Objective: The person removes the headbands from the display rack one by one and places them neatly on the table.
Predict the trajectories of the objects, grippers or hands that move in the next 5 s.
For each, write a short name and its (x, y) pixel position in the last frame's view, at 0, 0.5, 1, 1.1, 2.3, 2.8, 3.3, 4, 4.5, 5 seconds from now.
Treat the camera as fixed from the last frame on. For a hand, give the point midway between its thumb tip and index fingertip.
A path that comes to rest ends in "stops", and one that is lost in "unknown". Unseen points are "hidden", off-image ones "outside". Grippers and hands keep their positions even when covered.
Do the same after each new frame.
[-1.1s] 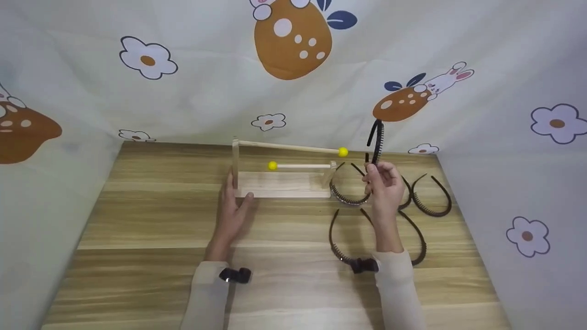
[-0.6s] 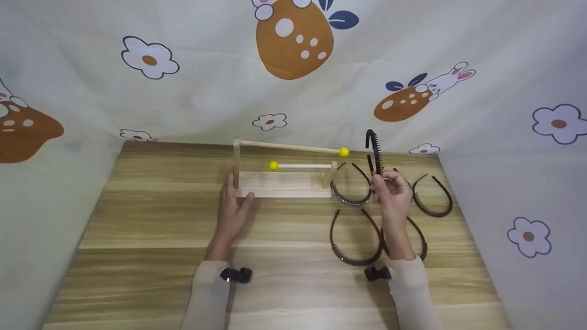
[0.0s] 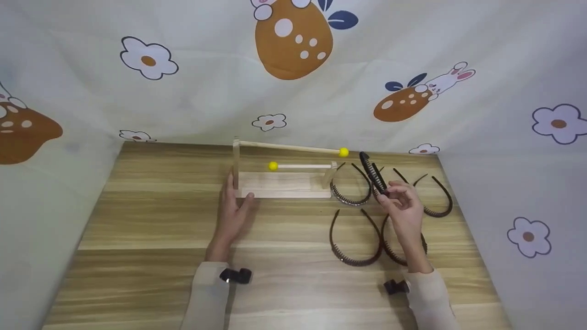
black toothed headband: (372, 173) (377, 187) (380, 200) (385, 203) (427, 225) (447, 239) (450, 243) stops
right hand: (380, 197) (385, 210) (389, 224) (393, 226) (437, 249) (456, 262) (460, 267) (460, 269) (458, 267) (458, 262)

